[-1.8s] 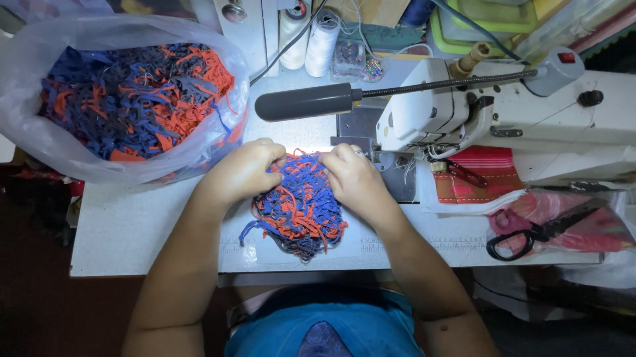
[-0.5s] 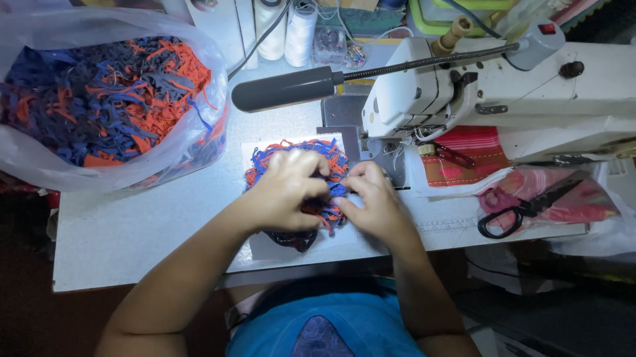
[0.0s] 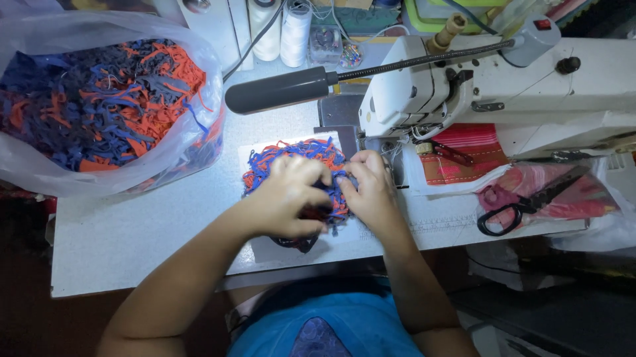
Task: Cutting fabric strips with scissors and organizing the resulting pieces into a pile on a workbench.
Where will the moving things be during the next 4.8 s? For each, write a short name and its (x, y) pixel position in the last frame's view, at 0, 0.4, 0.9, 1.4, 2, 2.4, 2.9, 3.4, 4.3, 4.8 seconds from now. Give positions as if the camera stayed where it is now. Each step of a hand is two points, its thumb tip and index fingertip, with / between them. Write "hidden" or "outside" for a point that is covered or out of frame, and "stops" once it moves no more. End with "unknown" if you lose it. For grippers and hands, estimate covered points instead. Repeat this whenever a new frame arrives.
left hand: (322, 231)/(319, 210) (303, 205)/(305, 189) (283, 202)/(285, 188) (254, 242)/(262, 219) (260, 252)/(266, 222) (276, 235)/(286, 222) (267, 242)/(272, 242) (273, 237)/(278, 244) (285, 249)/(288, 230) (284, 242)/(288, 230)
right hand: (340, 179)/(345, 174) (326, 218)/(318, 204) (303, 237)/(304, 220) (321, 213)/(308, 211) (311, 242)/(309, 229) (312, 223)/(308, 227) (322, 222)/(316, 226) (331, 231)/(323, 229) (356, 293)/(349, 297) (363, 260)/(366, 261)

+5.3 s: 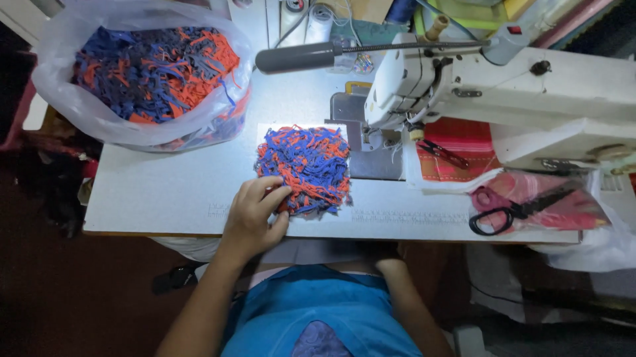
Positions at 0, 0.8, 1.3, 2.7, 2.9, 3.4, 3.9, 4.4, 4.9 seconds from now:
long white cloth piece: (313, 253) hidden hidden (326, 265) (317, 264) (297, 249) stops
left hand: (284, 209)/(290, 191) (296, 235)/(295, 218) (263, 253)/(260, 240) (247, 278)/(236, 266) (240, 271)/(237, 271) (251, 262)/(251, 258) (261, 200)/(265, 200) (273, 193)/(267, 183) (265, 208)/(268, 191)
right hand: (343, 268)/(351, 270) (350, 204)/(352, 204) (338, 270)/(331, 271) (400, 306)/(410, 295) (386, 300)/(379, 298) (286, 219)/(294, 198) (286, 194)/(284, 186) (300, 194)/(290, 190) (292, 201)/(293, 203)

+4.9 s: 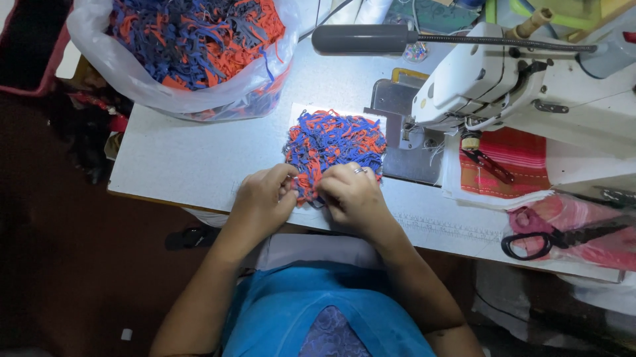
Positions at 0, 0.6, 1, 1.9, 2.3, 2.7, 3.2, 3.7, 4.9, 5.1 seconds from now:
left hand: (290, 194)/(296, 176) (297, 189)/(290, 190) (298, 203)/(303, 184) (350, 197)/(347, 185) (356, 202)/(362, 196) (362, 207)/(359, 179) (366, 200)/(371, 168) (355, 199)/(370, 181) (341, 204)/(341, 202) (338, 219)/(336, 198)
right hand: (320, 191)/(321, 194) (339, 198)/(337, 195) (369, 203)/(367, 196) (385, 172)/(383, 163) (378, 162)/(382, 156) (394, 183)/(393, 174) (373, 202)/(369, 198) (373, 205)/(374, 204) (359, 210)/(362, 199) (365, 200)/(365, 200)

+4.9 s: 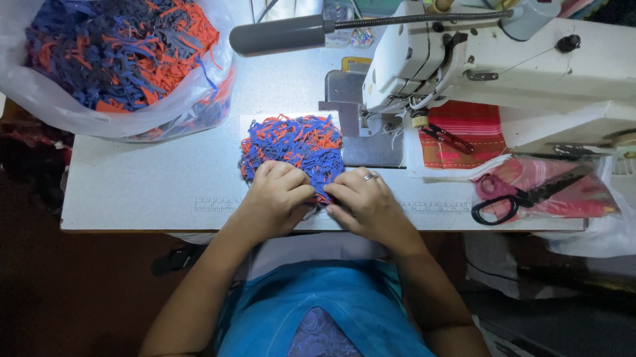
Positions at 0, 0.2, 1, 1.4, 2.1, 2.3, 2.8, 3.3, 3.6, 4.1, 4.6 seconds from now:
pile of blue and orange fabric strips: (293, 164) (294, 164) (292, 164) (291, 167) (289, 172) (292, 170) (289, 172) (291, 174) (293, 173) (296, 176) (298, 177)
left hand: (308, 202)/(307, 200) (307, 218)/(301, 197) (296, 203)/(295, 207) (229, 178)/(222, 163) (255, 177)/(242, 161) (257, 183)/(245, 175) (234, 182)/(226, 163) (254, 141)/(246, 121) (254, 132)/(253, 134) (282, 146)/(277, 131) (285, 146)/(283, 122)
right hand: (326, 205)/(327, 194) (331, 194)/(331, 194) (319, 204)/(319, 207) (303, 205)/(296, 201) (261, 155)/(253, 148) (255, 153)/(252, 147) (271, 141)/(265, 132) (277, 145)/(273, 129) (273, 134)/(275, 132) (296, 139)/(296, 131) (332, 116)/(317, 113)

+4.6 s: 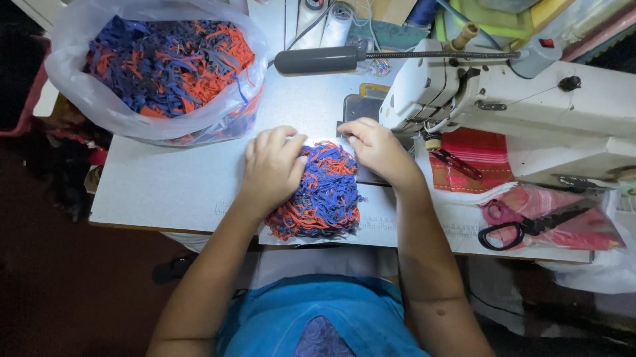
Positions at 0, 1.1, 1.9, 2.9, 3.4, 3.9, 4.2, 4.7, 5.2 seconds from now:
left hand: (304, 161)/(304, 139) (341, 159)/(344, 153) (319, 209)/(325, 197) unknown
right hand: (350, 136)/(336, 132) (360, 169)/(363, 158) (364, 200)/(364, 194) (285, 217)/(286, 213) (283, 205)/(277, 200) (290, 175)/(279, 178) (280, 212)/(269, 197) (286, 217)/(286, 204) (295, 227)/(296, 221)

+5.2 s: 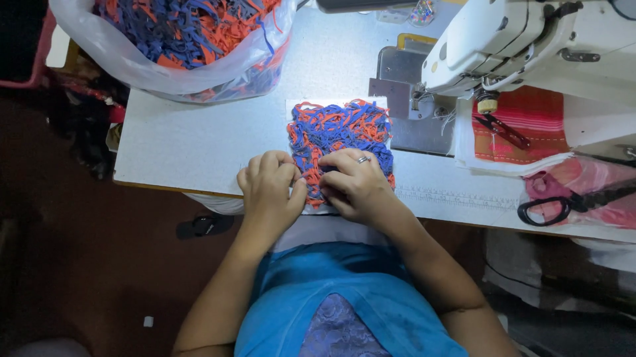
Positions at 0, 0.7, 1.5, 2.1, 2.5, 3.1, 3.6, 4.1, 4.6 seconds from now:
left hand: (301, 182)/(293, 185) (277, 165)/(271, 139) (256, 102)/(283, 70) (267, 82)/(288, 60) (339, 125)/(340, 112) (365, 131)/(369, 117) (375, 124)/(372, 121) (375, 108)/(370, 105) (382, 151)/(380, 116)
right hand: (321, 190)/(322, 184) (327, 183)/(326, 152) (309, 145)/(307, 109) (318, 114)/(312, 101) (343, 128)/(341, 116) (377, 133)/(379, 123) (375, 147)/(382, 150) (403, 143)/(399, 125) (389, 119)/(394, 122)

